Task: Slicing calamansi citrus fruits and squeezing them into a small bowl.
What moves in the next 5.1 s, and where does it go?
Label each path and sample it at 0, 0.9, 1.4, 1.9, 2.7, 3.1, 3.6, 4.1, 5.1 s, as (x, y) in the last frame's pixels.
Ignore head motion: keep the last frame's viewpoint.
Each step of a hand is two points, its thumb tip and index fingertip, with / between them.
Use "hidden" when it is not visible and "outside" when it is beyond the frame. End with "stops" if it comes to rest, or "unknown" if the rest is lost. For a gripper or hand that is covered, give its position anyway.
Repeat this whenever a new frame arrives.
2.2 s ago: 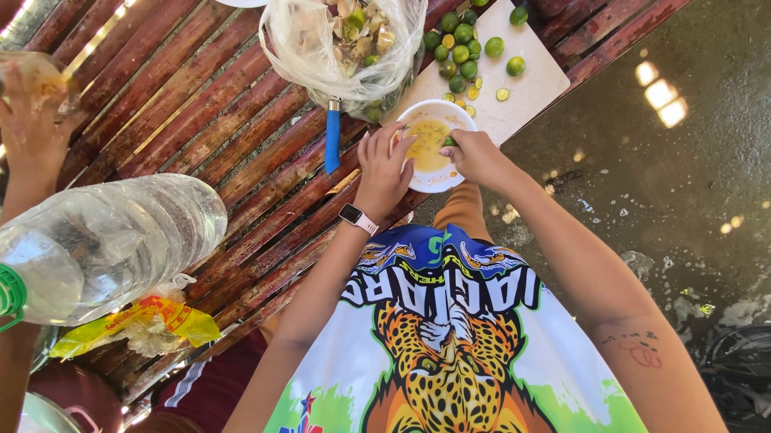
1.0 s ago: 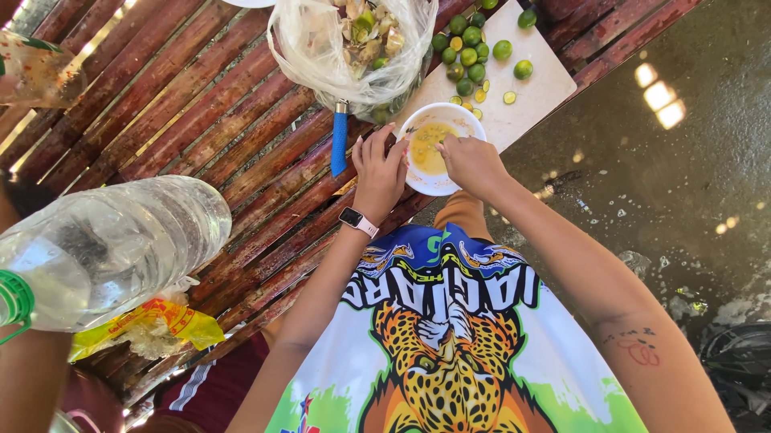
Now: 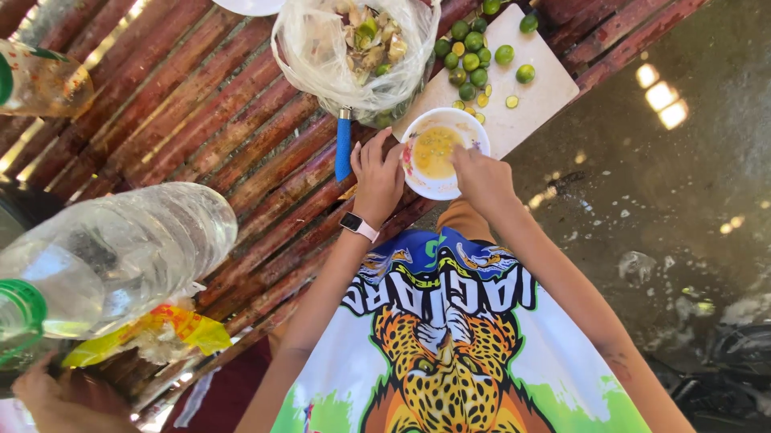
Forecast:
green calamansi fruit: (525, 73) (534, 73) (501, 116) hidden hidden (453, 149) (452, 157) (446, 156) (451, 151)
right hand: (454, 156)/(456, 143) (516, 84)/(539, 63) (507, 119)/(497, 103) (442, 174)/(453, 160) (442, 158)/(441, 151) (449, 154)/(441, 140) (445, 167)/(455, 156) (436, 159)/(456, 163) (443, 156)/(456, 163)

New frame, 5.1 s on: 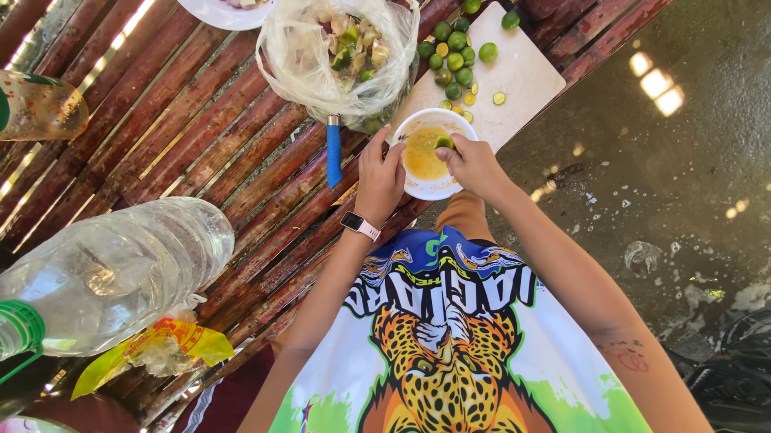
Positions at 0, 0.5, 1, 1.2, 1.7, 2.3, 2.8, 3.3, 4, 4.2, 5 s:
green calamansi fruit: (445, 144) (445, 142) (443, 143) (441, 147) (458, 147) (458, 146) hidden hidden (353, 50) stops
green calamansi fruit: (488, 53) (488, 53) (488, 53) (488, 53) (488, 53) (488, 53) (488, 53) (488, 53) (506, 50) (505, 89) (446, 149)
left hand: (400, 161)/(402, 143) (400, 160)/(401, 142) (399, 160)/(401, 141) (400, 159)/(401, 141) (400, 161)/(401, 142) (395, 161)/(400, 139) (395, 160)/(399, 138) (392, 155)/(394, 136) (389, 167)/(390, 147) (395, 167)/(397, 147) (435, 161)/(440, 142)
right hand: (438, 150)/(451, 157) (439, 145)/(452, 162) (433, 149)/(440, 163) (434, 153)/(439, 157) (448, 148)/(451, 131) (454, 132)/(456, 142) (445, 147)/(454, 151) (426, 103)/(433, 103) (508, 51)/(509, 42) (517, 84)/(503, 76) (449, 152)/(445, 144)

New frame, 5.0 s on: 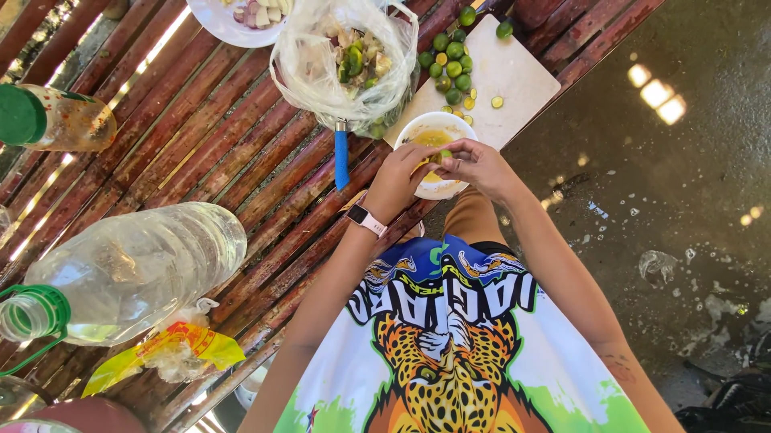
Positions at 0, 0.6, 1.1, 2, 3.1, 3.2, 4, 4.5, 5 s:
green calamansi fruit: (442, 156) (440, 153) (460, 140) (452, 154) (449, 162) (445, 160) (438, 145) (443, 151) (441, 151)
left hand: (432, 168)/(436, 149) (428, 161)/(429, 147) (413, 171)/(417, 164) (424, 160)/(425, 150) (409, 166)/(414, 153) (408, 166)/(413, 153) (396, 174)/(398, 160) stops
right hand: (447, 159)/(444, 152) (442, 164)/(433, 147) (458, 153)/(458, 129) (451, 163)/(452, 150) (458, 170)/(451, 159) (456, 168)/(450, 157) (438, 147)/(443, 145) (441, 152)/(445, 154) (431, 154)/(449, 171)

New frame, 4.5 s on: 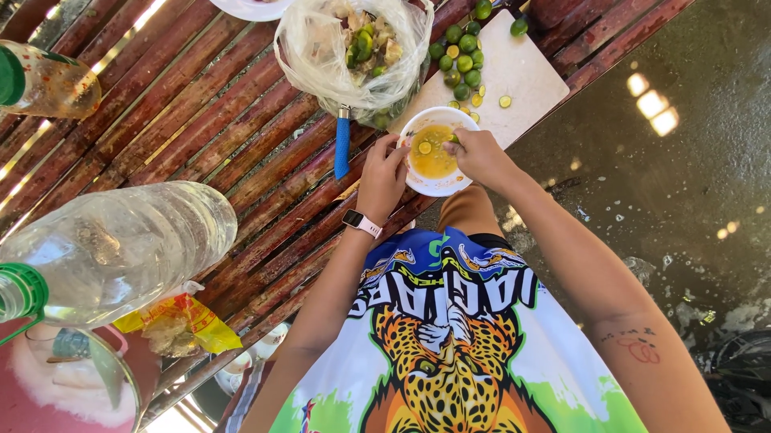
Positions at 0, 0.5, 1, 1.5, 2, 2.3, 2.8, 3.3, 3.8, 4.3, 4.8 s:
green calamansi fruit: (453, 142) (451, 143) (452, 141) (459, 140) (457, 150) (461, 143) (437, 107) (408, 64) (373, 13) stops
small round calamansi slice: (424, 148) (424, 148) (424, 148) (424, 148) (424, 148) (424, 148) (424, 148) (424, 148) (424, 148) (430, 154) (449, 160)
left hand: (404, 165)/(407, 149) (405, 163)/(407, 149) (404, 163)/(407, 147) (405, 163)/(407, 147) (404, 163)/(406, 147) (403, 163)/(405, 146) (396, 168)/(400, 132) (389, 167)/(387, 141) (383, 170)/(387, 148) (409, 171)/(414, 147) (439, 169)/(434, 158)
right hand: (451, 144)/(455, 146) (441, 145)/(457, 164) (440, 145)/(446, 158) (447, 147)/(443, 143) (453, 139)/(466, 154) (446, 143)/(451, 143) (449, 143)/(451, 132) (448, 151)/(450, 146) (425, 100)/(435, 97) (433, 157)/(439, 153) (449, 163)/(452, 160)

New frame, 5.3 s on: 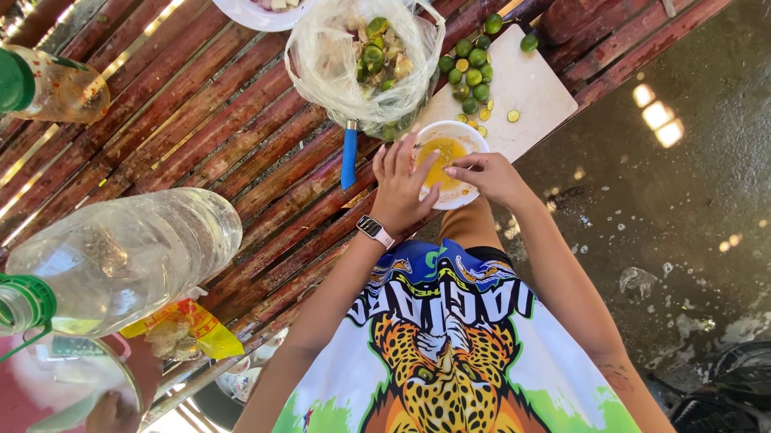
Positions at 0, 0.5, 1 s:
left hand: (437, 184)/(436, 152) (409, 185)/(403, 156) (410, 182)/(404, 154)
right hand: (450, 173)/(451, 171) (449, 158)/(454, 156) (452, 149)/(458, 141)

